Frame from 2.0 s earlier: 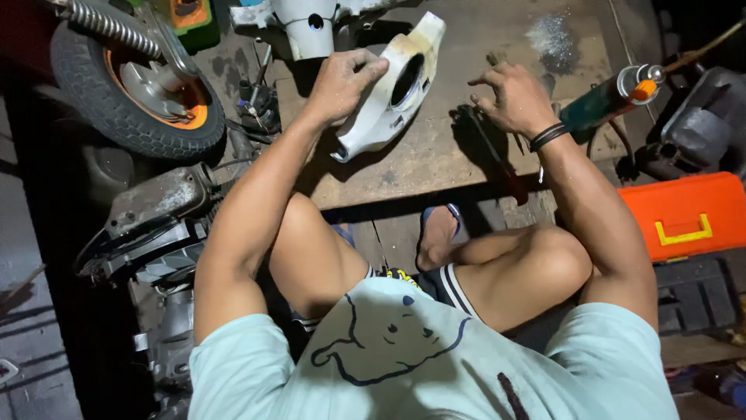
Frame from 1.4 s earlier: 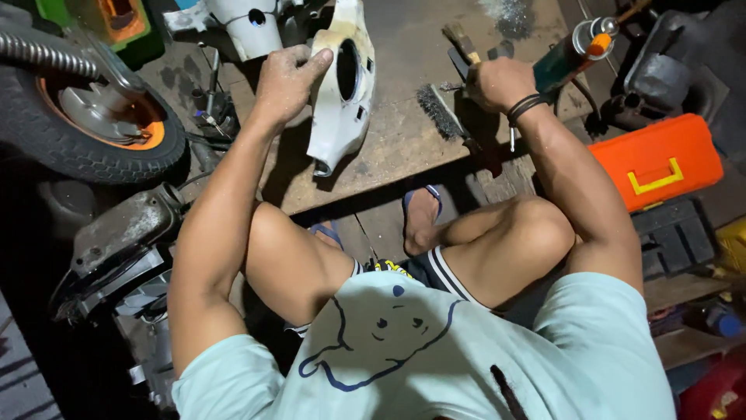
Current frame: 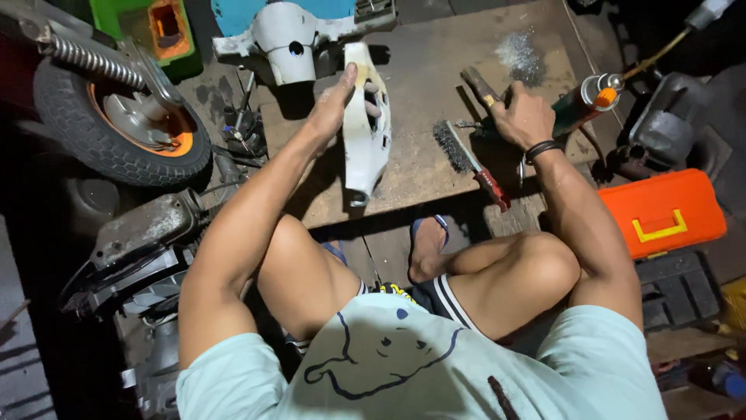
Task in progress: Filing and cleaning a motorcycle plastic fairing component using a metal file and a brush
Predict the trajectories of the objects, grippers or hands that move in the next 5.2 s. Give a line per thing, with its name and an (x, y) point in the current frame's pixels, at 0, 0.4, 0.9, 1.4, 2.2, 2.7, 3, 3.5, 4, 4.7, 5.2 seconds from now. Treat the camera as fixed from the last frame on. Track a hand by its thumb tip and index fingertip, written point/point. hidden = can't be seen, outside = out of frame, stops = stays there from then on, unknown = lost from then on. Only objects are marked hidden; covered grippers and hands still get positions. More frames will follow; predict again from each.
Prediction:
white plastic fairing with yellowed patch: (365, 124) (369, 122) (355, 108) (350, 100) (351, 74) (356, 78) (363, 78) (358, 79) (357, 81) (357, 84) (361, 88)
dark metal file: hidden (482, 50) (413, 86) (400, 80) (448, 27) outside outside (454, 28) (424, 59) (423, 66) (428, 91)
left hand: (352, 65)/(380, 96) (372, 85)/(389, 93) (360, 75)/(373, 86) (328, 54)/(363, 75) (372, 71)/(361, 91) (370, 74)/(363, 95) (375, 74)/(374, 93) (378, 66)/(373, 98) (371, 67)/(367, 94) (374, 73)/(364, 100) (360, 80)/(364, 110)
right hand: (501, 103)/(514, 103) (480, 71)/(484, 80) (459, 75)/(462, 85) (420, 85)/(417, 77) (446, 47)/(458, 43) outside/(432, 10) (431, 25)/(431, 16) (408, 34)/(414, 27) (380, 60)/(388, 56) (384, 62)/(392, 63) (383, 81)/(388, 77)

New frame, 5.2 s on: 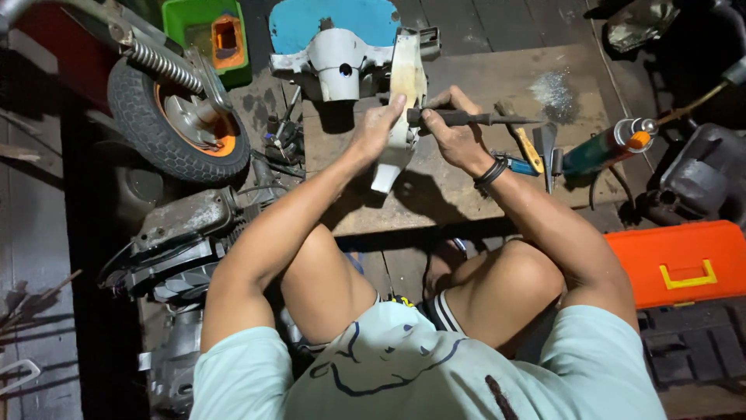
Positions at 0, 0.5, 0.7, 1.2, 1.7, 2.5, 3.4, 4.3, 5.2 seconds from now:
white plastic fairing with yellowed patch: (403, 111) (405, 119) (406, 121) (408, 123) (412, 124) (412, 125) (408, 93) stops
dark metal file: (473, 119) (464, 128) (463, 129) (465, 125) (477, 118) (475, 117) (506, 107) (505, 110) (482, 90)
left hand: (404, 104)/(403, 131) (417, 104)/(418, 125) (416, 104)/(418, 126) (404, 123)/(416, 132) (415, 129)/(422, 137) (416, 131)/(418, 146) (414, 114)/(418, 133) (430, 106)/(421, 113) (429, 114)/(418, 112)
right hand: (426, 106)/(430, 103) (415, 122)/(413, 117) (412, 127)/(412, 121) (414, 134)/(412, 130) (426, 130)/(418, 129) (428, 130)/(422, 128) (468, 88)/(450, 84) (462, 99)/(452, 95) (456, 100)/(460, 88)

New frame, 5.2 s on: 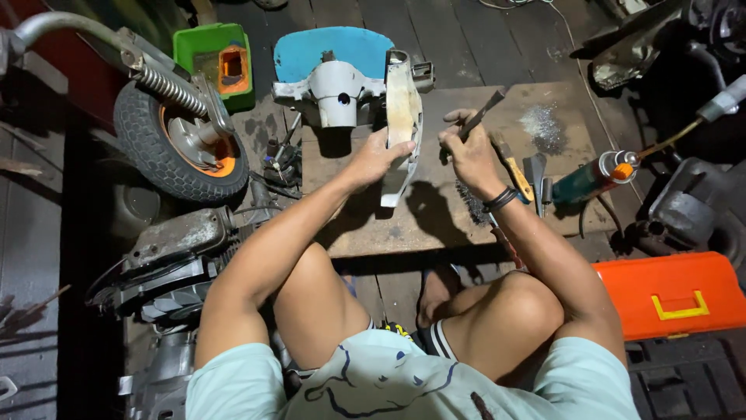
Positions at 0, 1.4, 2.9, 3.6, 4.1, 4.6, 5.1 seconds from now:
white plastic fairing with yellowed patch: (402, 128) (396, 127) (401, 125) (408, 128) (410, 130) (416, 141) (395, 146)
dark metal file: (472, 124) (472, 138) (485, 149) (479, 158) (473, 159) (492, 159) (490, 157)
left hand: (421, 144)/(411, 142) (413, 139)/(403, 139) (415, 147)/(408, 138) (418, 151)/(412, 139) (422, 154)/(412, 138) (411, 154)/(409, 120) (411, 157)/(411, 125)
right hand: (447, 132)/(451, 121) (436, 122)/(427, 120) (430, 130)/(431, 127) (428, 140)/(422, 135) (427, 143)/(419, 140) (448, 124)/(445, 121) (452, 122)/(451, 118)

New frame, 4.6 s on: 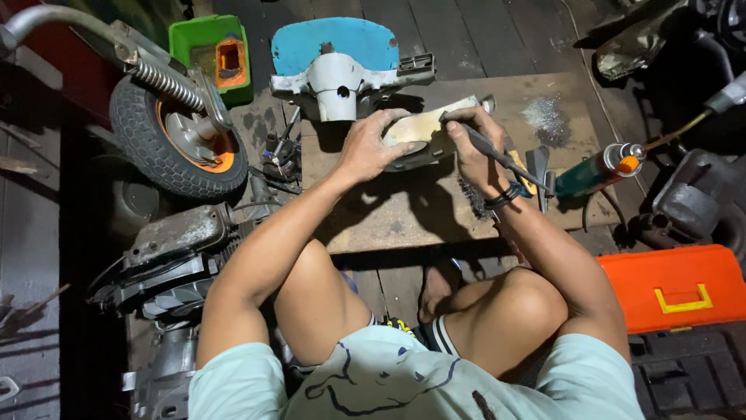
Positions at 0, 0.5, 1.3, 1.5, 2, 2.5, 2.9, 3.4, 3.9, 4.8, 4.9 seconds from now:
white plastic fairing with yellowed patch: (417, 135) (397, 141) (382, 157) (377, 156) (371, 147) (373, 147) (370, 156) stops
dark metal file: (495, 154) (493, 152) (492, 149) (482, 149) (485, 154) (488, 153) (488, 151) (477, 153) (485, 126) stops
left hand: (413, 149)/(410, 114) (413, 153)/(413, 119) (401, 159)/(398, 131) (396, 151)/(397, 122) (368, 126)/(376, 93) (360, 127)/(378, 103) (361, 132)/(385, 116) (382, 146)/(396, 111) (403, 159)/(416, 147) (408, 167)/(433, 152) (405, 166)/(431, 152)
right hand: (450, 119)/(448, 115) (455, 117)/(454, 111) (458, 114)/(446, 116) (437, 124)/(434, 120) (439, 130)/(437, 122) (444, 126)/(442, 119) (445, 126)/(443, 120) (436, 131)/(439, 117) (455, 107)/(467, 87) (496, 106)/(496, 57) (499, 105)/(496, 63)

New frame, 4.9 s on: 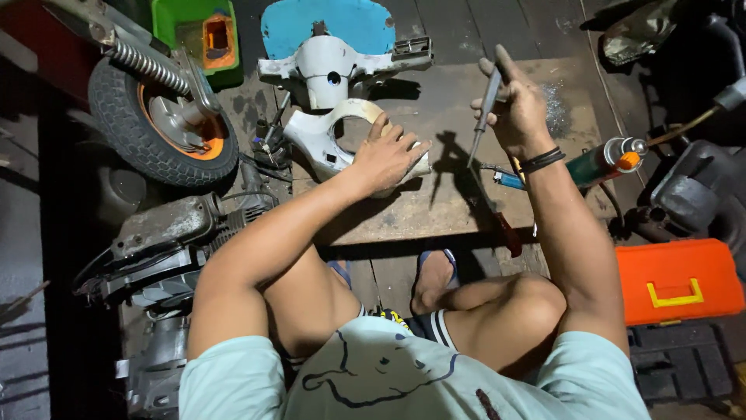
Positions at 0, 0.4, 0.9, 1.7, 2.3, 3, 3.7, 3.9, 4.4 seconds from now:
dark metal file: (484, 114) (480, 108) (467, 145) (484, 141) (480, 128) (472, 120) (465, 129) (471, 126) (469, 135)
left hand: (398, 157)/(426, 143) (405, 166)/(401, 147) (388, 133)/(379, 104) (382, 155)/(380, 106) stops
right hand: (497, 95)/(496, 50) (461, 105)/(460, 76) (432, 151)/(436, 137) (425, 150)/(440, 147) (423, 138)/(454, 145) (426, 141)/(443, 142) (422, 146)/(433, 139) (428, 142)/(441, 137) (414, 148)/(430, 142)

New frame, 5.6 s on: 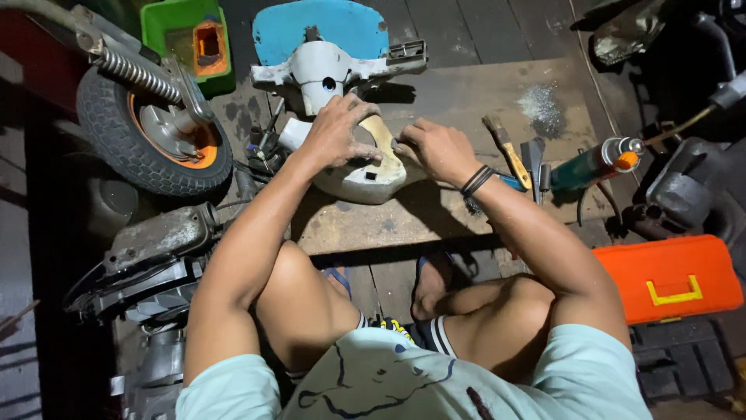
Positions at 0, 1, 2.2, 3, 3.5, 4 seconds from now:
dark metal file: (449, 167) (448, 167) (451, 162) (461, 149) (466, 143) (459, 152)
right hand: (398, 148)/(405, 142) (409, 153)/(405, 147) (406, 154)/(407, 148) (419, 150)/(417, 150) (427, 146)/(417, 150) (420, 149)/(407, 151)

